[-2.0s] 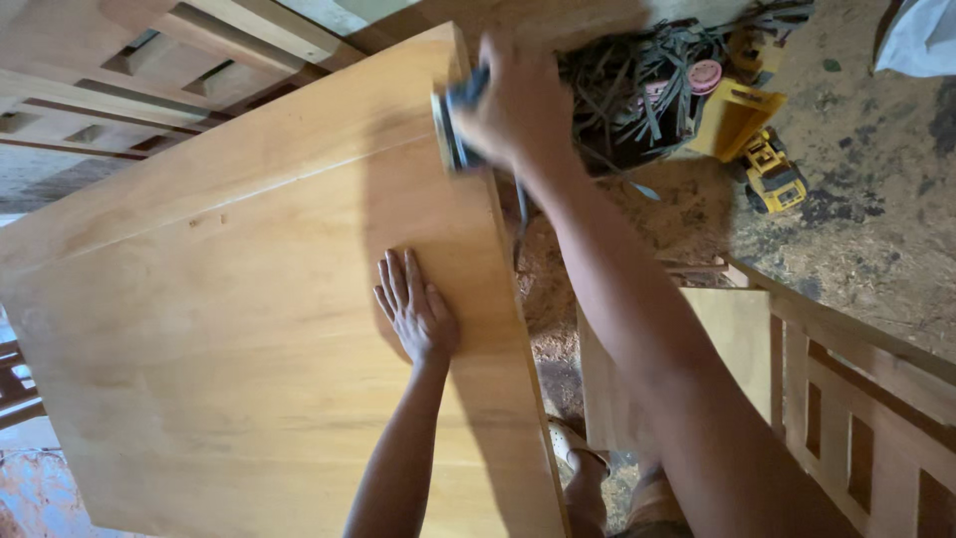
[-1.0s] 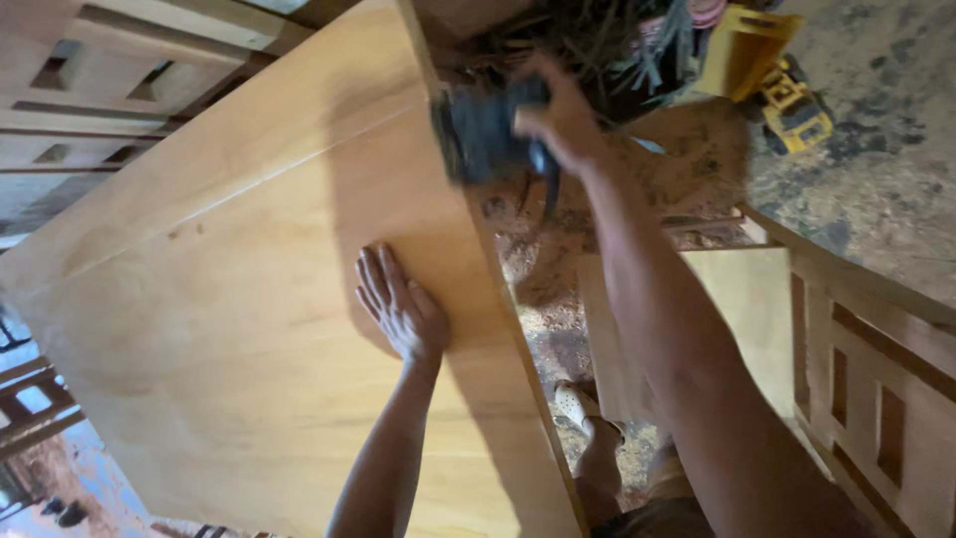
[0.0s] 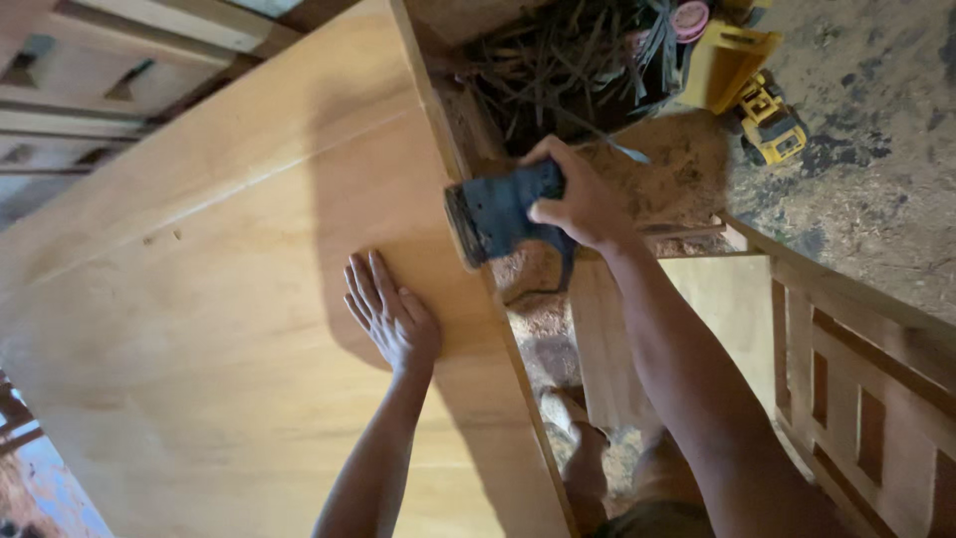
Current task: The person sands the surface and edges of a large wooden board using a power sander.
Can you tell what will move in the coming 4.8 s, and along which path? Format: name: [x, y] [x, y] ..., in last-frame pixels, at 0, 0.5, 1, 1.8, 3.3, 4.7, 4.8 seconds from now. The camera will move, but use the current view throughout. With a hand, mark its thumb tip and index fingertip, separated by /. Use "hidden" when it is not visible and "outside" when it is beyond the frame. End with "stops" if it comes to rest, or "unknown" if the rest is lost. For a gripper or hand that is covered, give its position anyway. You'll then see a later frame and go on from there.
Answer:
dark blue corded power sander: [505, 212] [504, 201] [481, 133] [533, 315] [514, 248] [593, 489] [590, 473]
left hand: [405, 287]/[370, 251] [406, 288]/[371, 253] [408, 287]/[372, 252] [405, 288]/[371, 255] [403, 281]/[368, 249] [484, 398]/[447, 371] [485, 400]/[448, 374]
right hand: [535, 209]/[530, 169] [532, 195]/[527, 154] [511, 129]/[508, 89] [564, 327]/[558, 283] [549, 250]/[545, 206] [620, 493]/[611, 449] [615, 478]/[606, 433]

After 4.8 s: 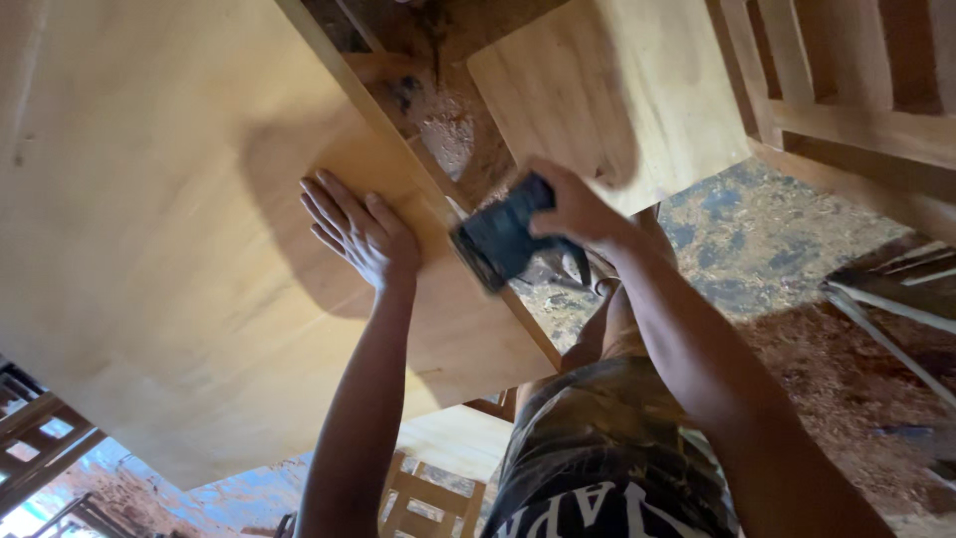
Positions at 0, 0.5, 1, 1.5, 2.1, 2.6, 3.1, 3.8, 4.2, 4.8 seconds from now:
dark blue corded power sander: [503, 235] [482, 213] [484, 214] [501, 230] [563, 333] [496, 267] [554, 370] [565, 402] [495, 329] [295, 25]
left hand: [371, 194]/[318, 174] [371, 195]/[317, 175] [371, 193]/[317, 172] [374, 195]/[320, 174] [364, 189]/[313, 168] [362, 192]/[316, 165] [403, 283]/[370, 261] [441, 353]/[414, 329] [426, 312]/[390, 295] [335, 233]/[284, 228]
right hand: [530, 228]/[512, 188] [519, 213]/[499, 174] [516, 211]/[504, 173] [532, 225]/[512, 182] [589, 335]/[575, 291] [514, 267]/[518, 220] [569, 372]/[569, 328] [573, 405]/[584, 376] [500, 327]/[508, 291] outside

